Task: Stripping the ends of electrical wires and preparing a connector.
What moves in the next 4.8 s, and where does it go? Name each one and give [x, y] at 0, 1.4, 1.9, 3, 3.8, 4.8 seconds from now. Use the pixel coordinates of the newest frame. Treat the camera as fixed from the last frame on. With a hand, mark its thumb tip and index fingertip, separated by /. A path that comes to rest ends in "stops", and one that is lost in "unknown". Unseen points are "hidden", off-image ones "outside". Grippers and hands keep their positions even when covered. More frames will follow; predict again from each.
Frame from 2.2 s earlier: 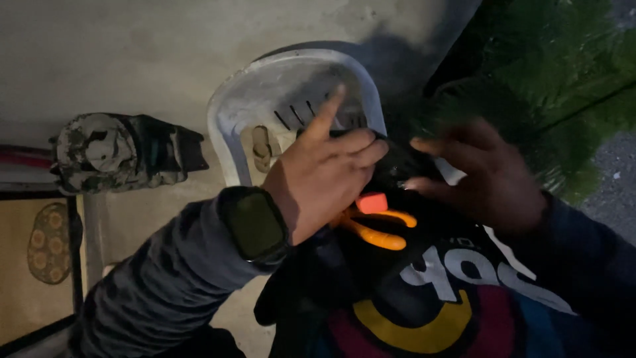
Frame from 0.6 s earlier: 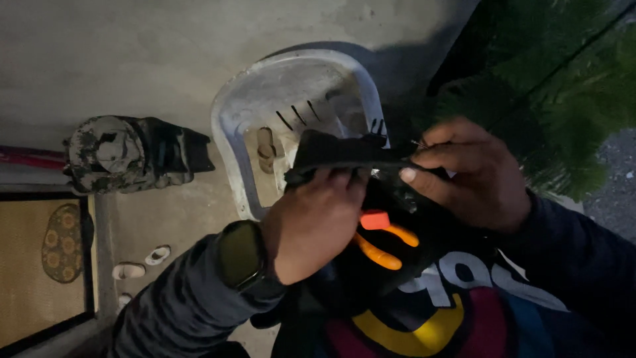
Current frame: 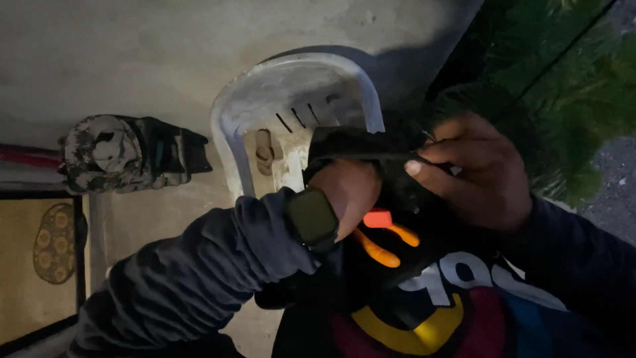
clear plastic packet with green connector: hidden hidden [398, 171] [372, 175] [355, 184] [320, 170]
thin black cable: [428, 138] [411, 141] [432, 107] hidden hidden hidden
left hand: [369, 190]/[368, 188] [360, 184]/[364, 173] [376, 206]/[386, 193] [384, 198]/[364, 181] [350, 188]/[347, 181] [294, 140]/[319, 151]
right hand: [415, 171]/[422, 161] [405, 181]/[411, 161] [430, 159]/[429, 135] [418, 178]/[412, 149] [374, 188]/[362, 166] [333, 154]/[327, 158]

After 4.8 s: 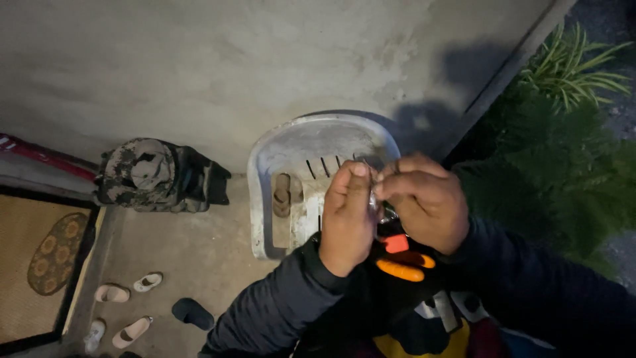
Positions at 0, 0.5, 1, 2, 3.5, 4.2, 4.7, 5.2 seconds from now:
clear plastic packet with green connector: [375, 197] [357, 213] [365, 215] [370, 185] [387, 222] [386, 221] [393, 226] [383, 226]
small orange connector cap: hidden hidden hidden [373, 204] [405, 188] [408, 194] [412, 198] [394, 196]
thin black cable: hidden hidden hidden [384, 170] [440, 161] [431, 166] [425, 170] [419, 197]
left hand: [358, 170]/[375, 183] [312, 158]/[329, 165] [311, 158]/[329, 164] [347, 166]/[370, 173] [398, 195]/[406, 193] [402, 199]/[408, 201] [404, 203]/[406, 183] [391, 203]/[390, 194]
right hand: [386, 187]/[384, 188] [391, 238]/[387, 246] [405, 251]/[412, 251] [387, 183]/[381, 193] [410, 193]/[413, 179] [413, 206]/[417, 188] [421, 202]/[414, 191] [430, 201]/[428, 184]

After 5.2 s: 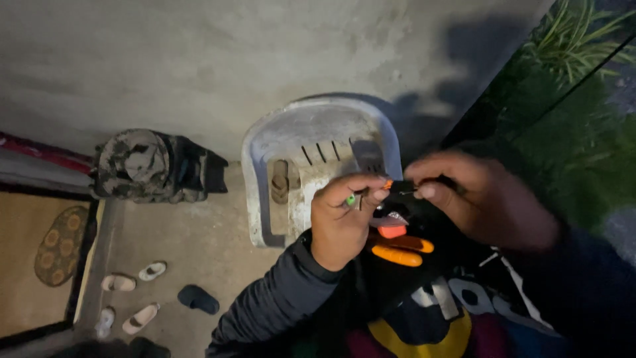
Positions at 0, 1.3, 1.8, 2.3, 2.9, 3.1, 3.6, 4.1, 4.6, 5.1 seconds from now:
clear plastic packet with green connector: [378, 216] [386, 233] [387, 235] [391, 235] [391, 234] [388, 238] [386, 241] [384, 237] stops
small orange connector cap: [389, 184] [403, 204] [404, 211] [407, 214] [404, 210] [405, 214] [403, 218] [398, 211] [390, 206] [385, 205]
thin black cable: [414, 185] hidden hidden hidden hidden hidden hidden [406, 213] hidden hidden
left hand: [386, 192]/[384, 183] [394, 213]/[394, 202] [390, 218]/[394, 208] [391, 214]/[399, 207] [391, 214]/[396, 204] [393, 220]/[398, 210] [388, 223]/[396, 213] [378, 214]/[391, 205] [389, 207]/[384, 201] [386, 206]/[379, 201]
right hand: [426, 188]/[424, 170] [410, 219]/[402, 201] [412, 222]/[404, 205] [420, 225]/[409, 210] [415, 222]/[408, 206] [415, 227]/[403, 214] [414, 232]/[406, 220] [415, 228]/[399, 209] [407, 221]/[399, 200] [401, 211]/[399, 198]

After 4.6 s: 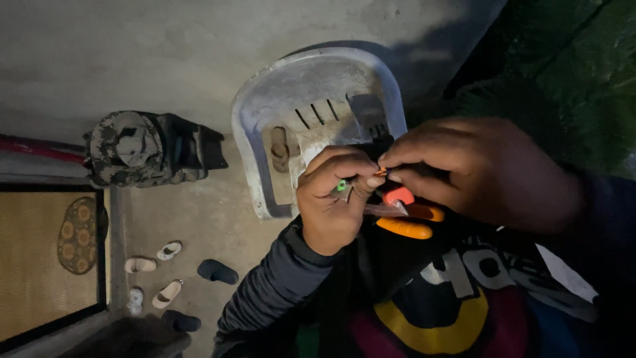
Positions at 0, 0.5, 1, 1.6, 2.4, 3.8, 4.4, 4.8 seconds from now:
clear plastic packet with green connector: [373, 208] [373, 209] [374, 208] [375, 214] [379, 212] [382, 222] [378, 233] [374, 213]
small orange connector cap: [382, 172] [376, 172] [376, 174] [377, 183] [374, 178] [383, 195] [377, 194] [362, 178]
left hand: [381, 173]/[373, 167] [377, 172]/[369, 168] [377, 177]/[369, 168] [379, 184]/[372, 177] [378, 185]/[373, 179] [383, 195]/[375, 189] [383, 199]/[373, 192] [367, 185]/[364, 179]
right hand: [402, 187]/[391, 165] [394, 176]/[390, 162] [395, 185]/[387, 166] [395, 192]/[390, 173] [402, 199]/[386, 177] [405, 208]/[395, 187] [408, 217]/[391, 196] [396, 202]/[377, 180]

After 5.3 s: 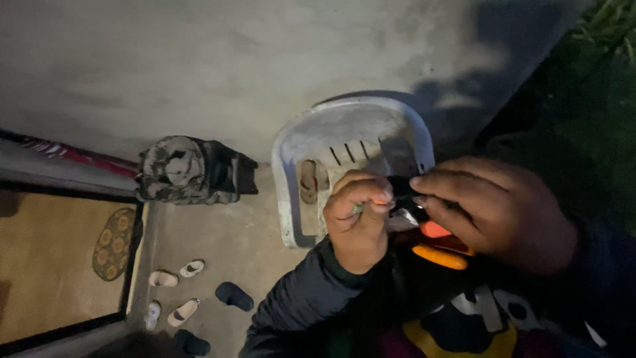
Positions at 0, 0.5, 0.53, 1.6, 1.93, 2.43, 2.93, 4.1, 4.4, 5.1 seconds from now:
clear plastic packet with green connector: [399, 218] [396, 210] [396, 210] [402, 200] [420, 206] [403, 185] [446, 208] hidden hidden hidden
small orange connector cap: [381, 202] [379, 201] [379, 201] [463, 148] [455, 162] [448, 166] [467, 151] hidden hidden [419, 157]
thin black cable: [403, 197] [400, 195] [400, 195] [483, 154] [475, 168] [467, 170] [484, 158] hidden hidden [438, 162]
left hand: [388, 196]/[389, 195] [384, 193]/[383, 191] [384, 192]/[383, 189] [399, 198]/[394, 185] [421, 223]/[422, 192] [413, 210]/[414, 167] [433, 222]/[440, 154] [345, 238]/[341, 239] [349, 219]/[343, 212] [432, 296]/[423, 292]
right hand: [423, 214]/[419, 185] [423, 214]/[418, 192] [423, 213]/[418, 192] [503, 175]/[501, 164] [474, 220]/[469, 188] [467, 215]/[467, 182] [475, 218]/[472, 177] unknown

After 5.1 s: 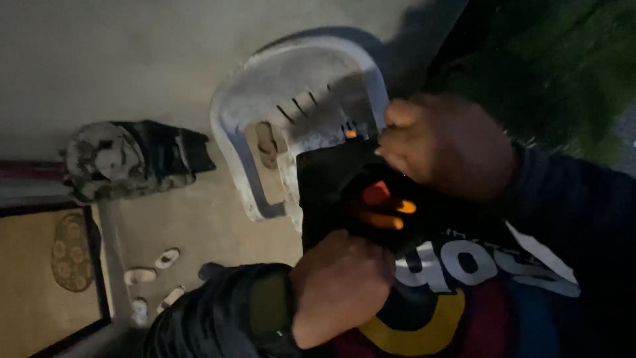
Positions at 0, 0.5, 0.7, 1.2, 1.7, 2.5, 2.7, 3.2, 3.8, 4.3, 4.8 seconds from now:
small orange connector cap: [351, 133] [356, 167] [342, 173] [354, 167] [386, 128] [379, 128] [387, 141] [370, 208] [485, 56] [403, 138] [418, 49]
thin black cable: [373, 135] [394, 157] [386, 162] [400, 157] [421, 127] [411, 129] [419, 141] [396, 199] [479, 82] [426, 131] [415, 86]
black fiber cleaver: hidden hidden hidden hidden [326, 314] hidden hidden hidden [295, 267] [300, 193] [344, 202]
orange plastic stripping guide: hidden hidden hidden hidden hidden hidden hidden hidden [401, 170] [359, 171] [392, 145]
left hand: [380, 282]/[372, 278] outside [355, 351]/[354, 334] [376, 237]/[377, 216] outside/[343, 305] [384, 319]/[383, 281] [377, 328]/[374, 285] [376, 335]/[380, 283] [312, 267]/[324, 239] [330, 195]/[327, 176] [378, 208]/[362, 148]
right hand: [388, 157]/[397, 150] [411, 209]/[417, 181] [401, 214]/[406, 180] [410, 204]/[418, 177] [423, 179]/[422, 152] [410, 183]/[414, 156] [411, 191]/[415, 161] [393, 244]/[381, 228] [433, 169]/[419, 152] [384, 181]/[374, 133] [407, 177]/[408, 154]

